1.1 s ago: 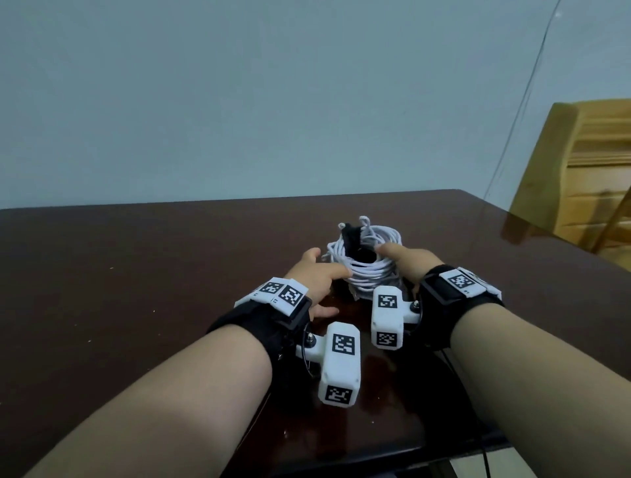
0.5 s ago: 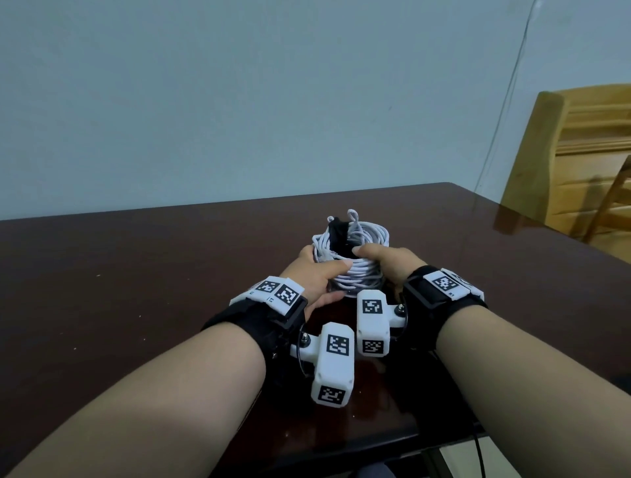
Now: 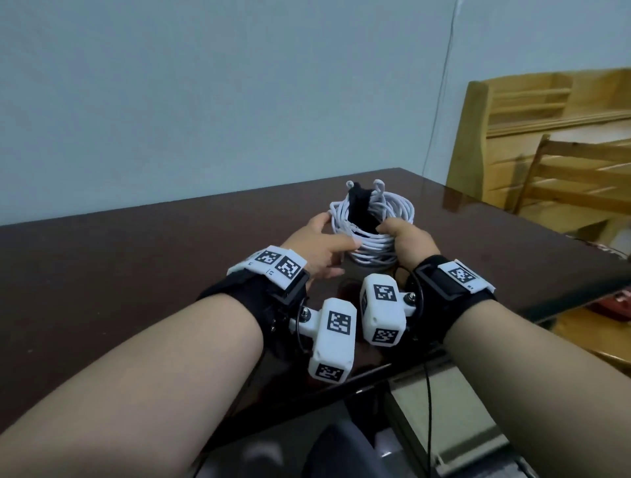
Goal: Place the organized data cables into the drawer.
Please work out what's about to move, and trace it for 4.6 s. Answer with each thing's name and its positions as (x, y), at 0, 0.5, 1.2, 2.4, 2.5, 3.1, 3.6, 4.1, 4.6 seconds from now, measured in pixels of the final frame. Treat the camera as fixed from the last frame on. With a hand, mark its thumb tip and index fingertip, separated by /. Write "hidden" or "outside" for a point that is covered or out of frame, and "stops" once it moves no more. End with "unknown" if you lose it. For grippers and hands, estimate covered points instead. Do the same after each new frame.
coiled white cables with black strap: (372, 225) (537, 289) (586, 400) (477, 383) (463, 383) (453, 400) (463, 407) (458, 408) (467, 412)
dark-fronted desk drawer: (449, 414) (449, 414) (449, 414) (449, 414) (449, 414) (449, 414) (449, 414) (449, 414) (500, 416)
left hand: (361, 243)/(342, 214) (493, 292)/(472, 261) (538, 350)/(525, 331) (517, 342)/(517, 337) (512, 340)/(513, 335) (497, 325)/(497, 323) (500, 329)/(500, 325) (503, 348)/(498, 329) (502, 340)/(502, 335)
right hand: (377, 227)/(381, 235) (537, 300)/(523, 298) (576, 408)/(565, 404) (491, 379)/(503, 376) (472, 374)/(485, 372) (478, 387)/(499, 371) (487, 399)/(484, 396) (486, 399)/(488, 379) (505, 426)/(499, 416)

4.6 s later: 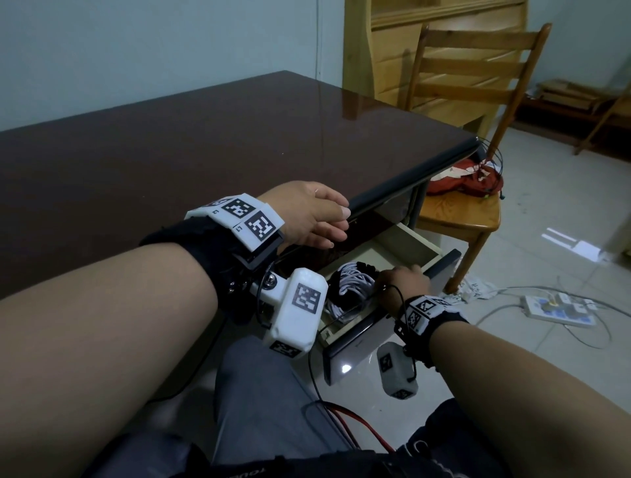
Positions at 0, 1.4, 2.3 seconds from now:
dark-fronted desk drawer: (385, 288) (341, 307) (329, 287)
left hand: (347, 209)/(350, 205) (300, 216)/(306, 215) (277, 205)/(280, 204)
right hand: (380, 291)/(377, 286) (341, 290)/(339, 277) (335, 285)/(329, 272)

